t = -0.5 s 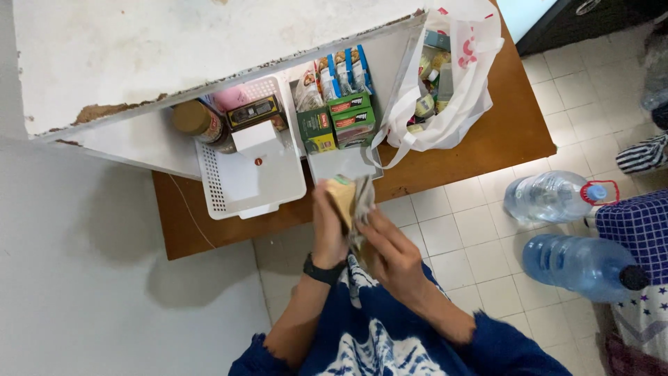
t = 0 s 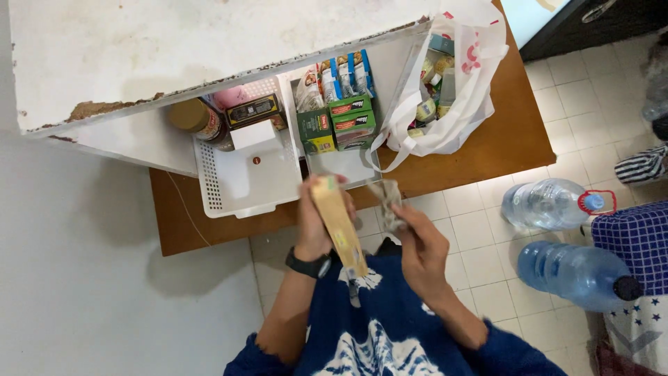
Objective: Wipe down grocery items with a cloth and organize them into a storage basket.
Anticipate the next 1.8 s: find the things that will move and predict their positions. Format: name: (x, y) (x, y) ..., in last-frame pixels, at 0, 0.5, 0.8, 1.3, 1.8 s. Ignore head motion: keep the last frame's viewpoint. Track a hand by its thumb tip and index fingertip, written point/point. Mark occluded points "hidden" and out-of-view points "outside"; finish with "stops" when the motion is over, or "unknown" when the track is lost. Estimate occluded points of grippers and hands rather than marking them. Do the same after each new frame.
long yellow cardboard box: (339, 226) (319, 201) (331, 199) (313, 198) (332, 202)
grey wiping cloth: (389, 204) (351, 219) (360, 227) (361, 216) (401, 209)
left hand: (300, 177)/(336, 181) (291, 173)/(321, 179) (292, 178)/(321, 164) (262, 160)/(270, 156) (278, 159)/(294, 162)
right hand: (400, 230)/(392, 210) (356, 254)/(350, 224) (356, 247)/(359, 212) (367, 239)/(359, 206) (408, 234)/(404, 209)

